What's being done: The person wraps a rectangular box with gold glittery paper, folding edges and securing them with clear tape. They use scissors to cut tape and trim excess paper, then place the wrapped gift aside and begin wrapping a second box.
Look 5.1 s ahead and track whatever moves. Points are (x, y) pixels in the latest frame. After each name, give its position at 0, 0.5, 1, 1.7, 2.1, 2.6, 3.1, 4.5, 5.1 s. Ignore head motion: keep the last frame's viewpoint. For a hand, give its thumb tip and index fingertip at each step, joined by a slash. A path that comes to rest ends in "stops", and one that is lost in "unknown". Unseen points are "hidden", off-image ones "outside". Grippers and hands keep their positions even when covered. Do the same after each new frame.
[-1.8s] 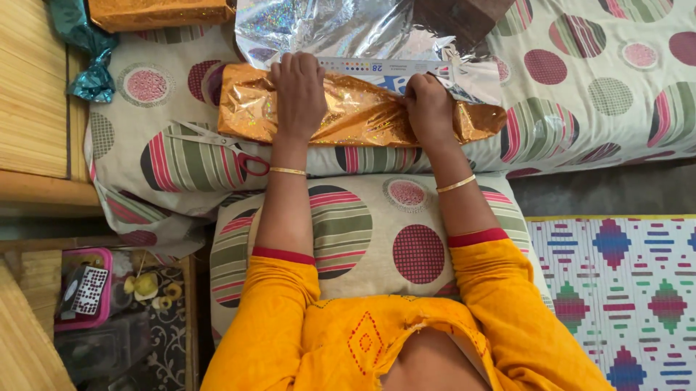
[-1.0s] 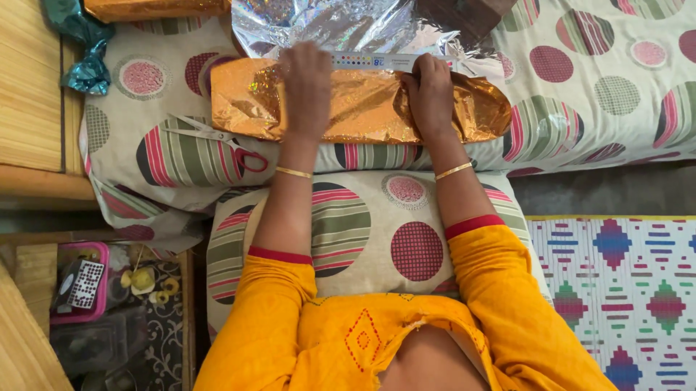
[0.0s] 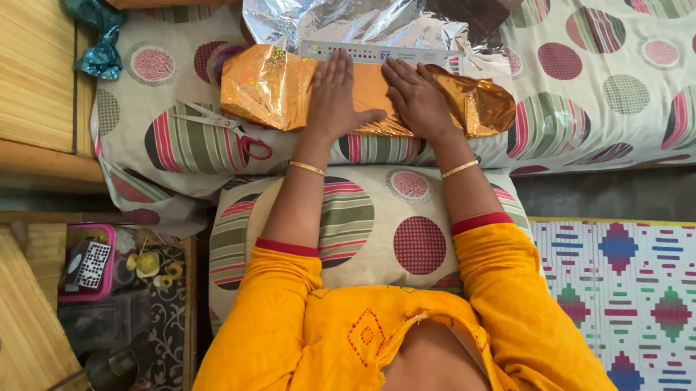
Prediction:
left hand: (386, 116)/(348, 55) (380, 105)/(330, 49) (380, 103)/(330, 50) (379, 91)/(362, 57) (370, 96)/(347, 56) (332, 85)/(290, 52) (251, 62)/(229, 63) (384, 103)/(353, 59) (384, 105)/(354, 60)
right hand: (390, 90)/(386, 66) (391, 90)/(387, 64) (446, 82)/(452, 52) (395, 85)/(397, 56) (394, 88)/(415, 54) (424, 86)/(467, 62) unknown

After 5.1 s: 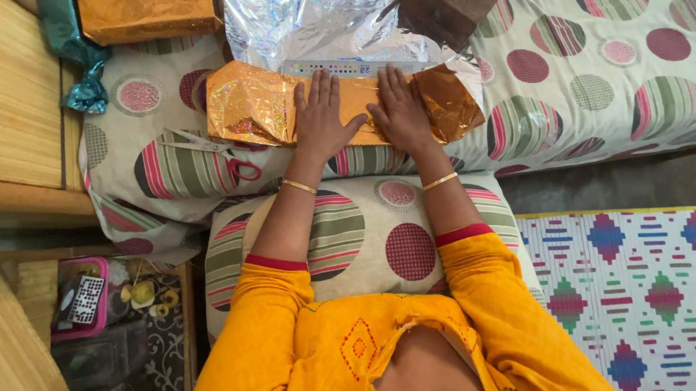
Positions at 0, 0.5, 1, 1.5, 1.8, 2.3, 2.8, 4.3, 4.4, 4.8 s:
gold glittery wrapping paper: (348, 92) (350, 92) (358, 93) (363, 82) stops
red-handled scissors: (221, 150) (221, 150) (221, 150) (221, 150) (231, 144) (262, 172) (190, 134) (232, 180) (230, 179) (205, 170)
roll of clear tape: (207, 91) (207, 91) (207, 91) (207, 91) (207, 91) (188, 120) (197, 108) stops
left hand: (365, 115)/(332, 74) (360, 108)/(321, 72) (340, 90)/(304, 56) (223, 135)/(190, 126) (212, 126)/(200, 128) (151, 144)/(143, 148) (160, 145)/(156, 145) (138, 168)/(148, 177) (139, 169)/(150, 178) (145, 170)/(156, 179)
right hand: (370, 106)/(381, 71) (411, 96)/(432, 64) (412, 95)/(434, 62) (283, 159)/(274, 143) (255, 154)/(242, 132) (282, 173)/(272, 158) (214, 137)/(192, 121) (231, 185)/(239, 206) (226, 184)/(235, 210) (194, 173)/(206, 200)

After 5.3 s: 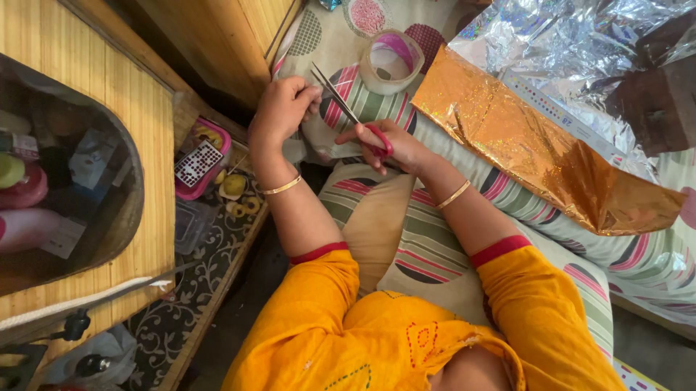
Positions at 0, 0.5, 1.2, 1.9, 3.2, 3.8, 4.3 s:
gold glittery wrapping paper: (541, 141) (541, 141) (541, 141) (541, 141) (516, 144) (509, 144) (510, 145)
red-handled scissors: (357, 122) (360, 126) (376, 110) (369, 113) stops
small piece of clear tape: (322, 92) (316, 101) (345, 70) (479, 122) (618, 183) (606, 175) (601, 174)
left hand: (318, 88)/(315, 102) (314, 92)/(311, 104) (348, 58)/(343, 60) (482, 118)/(473, 115) (573, 211)/(586, 176) (571, 221)/(584, 175) (572, 221)/(585, 176)
right hand: (359, 124)/(341, 144) (356, 134)/(343, 148) (387, 127)/(395, 126) (489, 124)/(481, 123) (625, 178)/(624, 181) (604, 173)/(607, 173) (602, 174)/(603, 174)

